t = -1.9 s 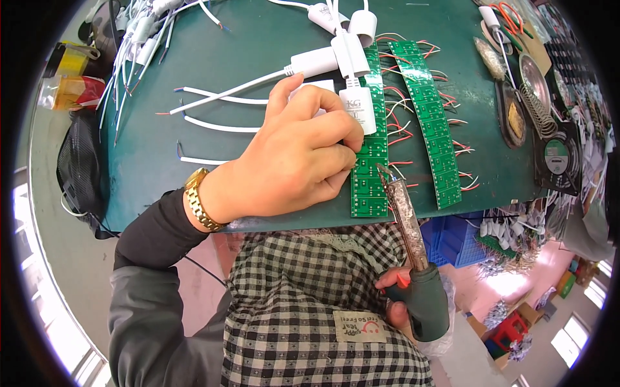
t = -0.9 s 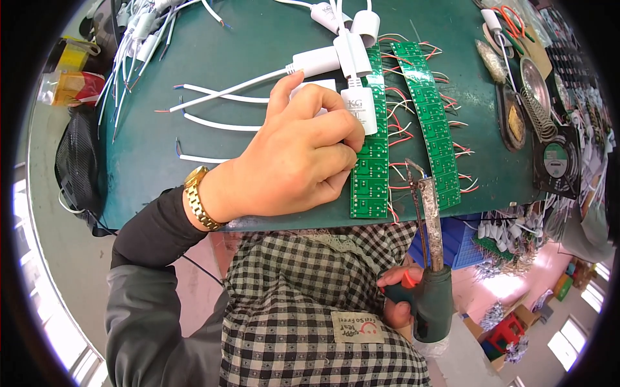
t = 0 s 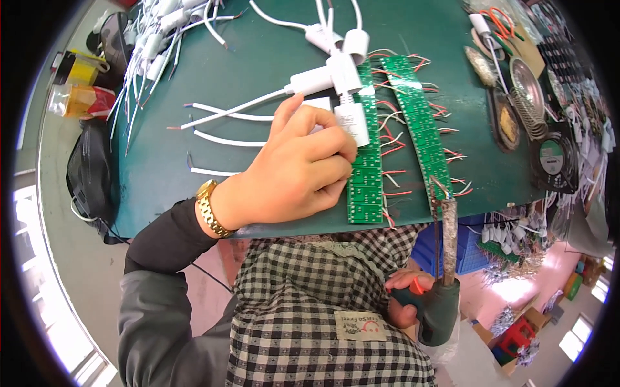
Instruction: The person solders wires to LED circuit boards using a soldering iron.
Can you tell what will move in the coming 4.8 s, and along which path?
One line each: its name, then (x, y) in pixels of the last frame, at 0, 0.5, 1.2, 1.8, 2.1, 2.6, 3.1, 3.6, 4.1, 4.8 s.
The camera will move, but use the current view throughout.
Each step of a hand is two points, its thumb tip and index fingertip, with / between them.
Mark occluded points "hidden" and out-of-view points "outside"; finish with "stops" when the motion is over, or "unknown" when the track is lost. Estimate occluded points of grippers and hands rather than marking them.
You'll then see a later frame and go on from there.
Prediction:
dark green soldering gun with orange trigger: (442, 294) (450, 274) (471, 282) (469, 269) (473, 271) (468, 278) (465, 274) (451, 278) (436, 282) (416, 291)
white lamp socket with cable: hidden (310, 172) (373, 159) stops
white lamp socket with cable: hidden hidden hidden hidden (234, 32) (235, 26) outside (335, 209) (324, 199) hidden
bunch of white lamp sockets with cables: (155, 39) (155, 39) (155, 39) outside outside stops
left hand: (331, 176)/(338, 176) (258, 182)/(269, 170) outside (153, 54)/(156, 52) (173, 39)/(166, 34) (233, 38)/(239, 29) unknown
right hand: (400, 310)/(410, 282) (417, 291)/(417, 268) (442, 296)/(453, 267) (440, 286)/(449, 257) (445, 286)/(456, 256) (440, 296)/(451, 263) (435, 293)/(447, 261) (423, 295)/(425, 271) (400, 294)/(401, 280) (382, 301)/(382, 291)

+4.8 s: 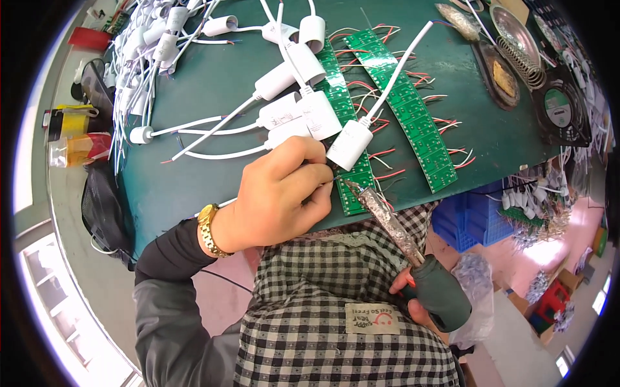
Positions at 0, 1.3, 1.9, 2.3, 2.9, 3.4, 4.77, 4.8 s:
dark green soldering gun with orange trigger: (431, 276) (460, 285) (458, 281) (452, 288) (423, 276) (434, 283) (466, 256) (465, 255)
left hand: (318, 185)/(326, 178) (326, 185)/(331, 180) (326, 184)/(331, 182) (321, 188)/(328, 186) (329, 185)/(335, 183) (333, 180)/(337, 179) (179, 127)/(166, 123) (162, 118)/(147, 121)
right hand: (397, 290)/(395, 279) (417, 311)/(435, 275) (418, 306)/(431, 272) (415, 311)/(428, 276) (395, 280)/(391, 275) (399, 303)/(405, 277) (431, 282)/(446, 247) (431, 281)/(447, 246)

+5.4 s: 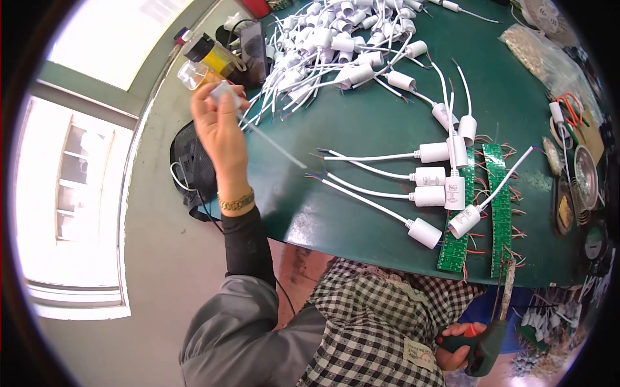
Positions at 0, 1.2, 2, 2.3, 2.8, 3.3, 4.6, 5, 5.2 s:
dark green soldering gun with orange trigger: (492, 334) (458, 343) (472, 347) (474, 347) (473, 351) (458, 353) (469, 356) (476, 350) (478, 350)
white lamp socket with cable: (225, 96) (422, 254) hidden hidden (424, 255) (424, 256) hidden hidden hidden
left hand: (226, 93)/(221, 82) (420, 251)/(425, 247) (425, 251)/(429, 246) (426, 251)/(429, 245) (419, 253)/(426, 251) stops
right hand: (464, 346)/(482, 323) (432, 346)/(431, 338) (435, 359)/(457, 337) (440, 358)/(459, 338) (439, 362)/(451, 341) (426, 361)/(438, 338) (429, 368)/(440, 342) (438, 363)/(449, 341) (439, 362)/(453, 339)

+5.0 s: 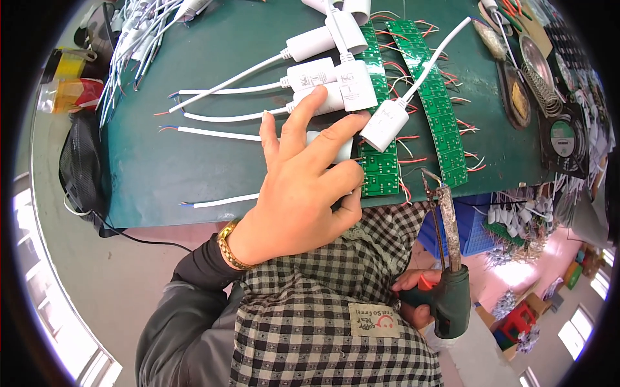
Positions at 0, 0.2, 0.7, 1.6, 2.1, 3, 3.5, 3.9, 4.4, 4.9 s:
dark green soldering gun with orange trigger: (453, 284) (456, 284) (456, 279) (464, 264) (481, 285) (481, 314) (497, 318) (514, 316) (518, 294) (515, 273)
green circuit board strip with white sockets attached: (380, 100) (380, 100) (380, 100) (266, 151) (575, 252) hidden hidden hidden hidden hidden
white lamp socket with cable: (385, 125) (385, 125) (385, 125) (269, 161) hidden hidden hidden hidden hidden hidden
white lamp socket with cable: hidden hidden (326, 188) (263, 215) hidden hidden hidden hidden hidden hidden
bunch of white lamp sockets with cables: (140, 27) (140, 27) (140, 27) (140, 27) (140, 27) (140, 27) (140, 27) (140, 27) hidden outside
left hand: (337, 183)/(338, 185) (339, 184)/(340, 185) (367, 74)/(390, 63) (256, 127)/(259, 93) unknown
right hand: (412, 308)/(416, 281) (412, 307)/(420, 278) (419, 304)/(438, 272) (443, 280)/(454, 250) (465, 292)/(473, 270) (480, 308)/(482, 298) (494, 316)/(493, 300) (508, 314)/(507, 297) (511, 298)/(522, 270) (502, 281)/(505, 249)

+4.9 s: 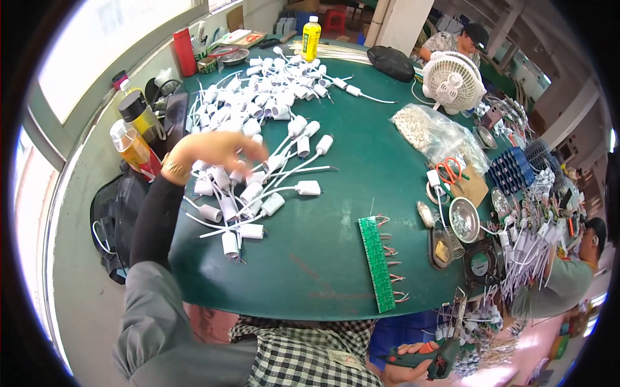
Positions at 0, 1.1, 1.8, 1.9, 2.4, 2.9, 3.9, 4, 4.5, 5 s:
dark green soldering gun with orange trigger: (444, 354) (436, 336) (447, 291) (445, 284) (419, 285) (418, 292) (431, 284) (446, 282) (432, 236) (420, 232)
white lamp socket with cable: hidden hidden (331, 228) (334, 228) (340, 234) stops
bunch of white lamp sockets with cables: (247, 160) (234, 174) stops
left hand: (248, 178)/(263, 164) (338, 152)/(341, 158) (337, 228)/(338, 224) (340, 230)/(340, 227) (341, 233)/(343, 228) (343, 233)/(345, 228) (347, 233)/(348, 226) stops
right hand: (433, 361)/(433, 343) (424, 345)/(420, 328) (434, 311)/(429, 292) (432, 303)/(427, 284) (398, 302)/(395, 298) (398, 314)/(401, 305) (406, 305)/(407, 301) (421, 300)/(423, 297) (429, 255)/(414, 244) (414, 247)/(402, 237)

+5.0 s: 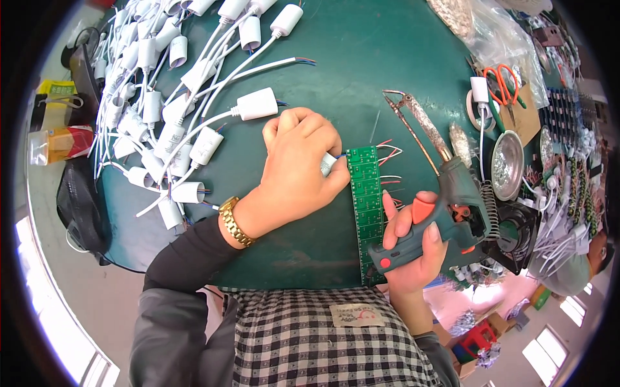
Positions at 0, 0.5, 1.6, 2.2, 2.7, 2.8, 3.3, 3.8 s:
dark green soldering gun with orange trigger: (452, 198) (433, 211) (409, 249) (410, 251) (425, 261) (425, 260) (409, 251) (430, 269)
green circuit board strip with red and white wires: (368, 217) (340, 225) (337, 230) stops
white lamp socket with cable: (327, 164) (309, 155) (326, 156) (329, 156) stops
right hand: (436, 226)/(421, 192) (410, 243)/(403, 208) (375, 277)/(376, 275) (375, 276)/(374, 272) (384, 288)/(403, 254) (383, 287)/(400, 255) (373, 277)/(372, 277) (387, 289)/(406, 256)

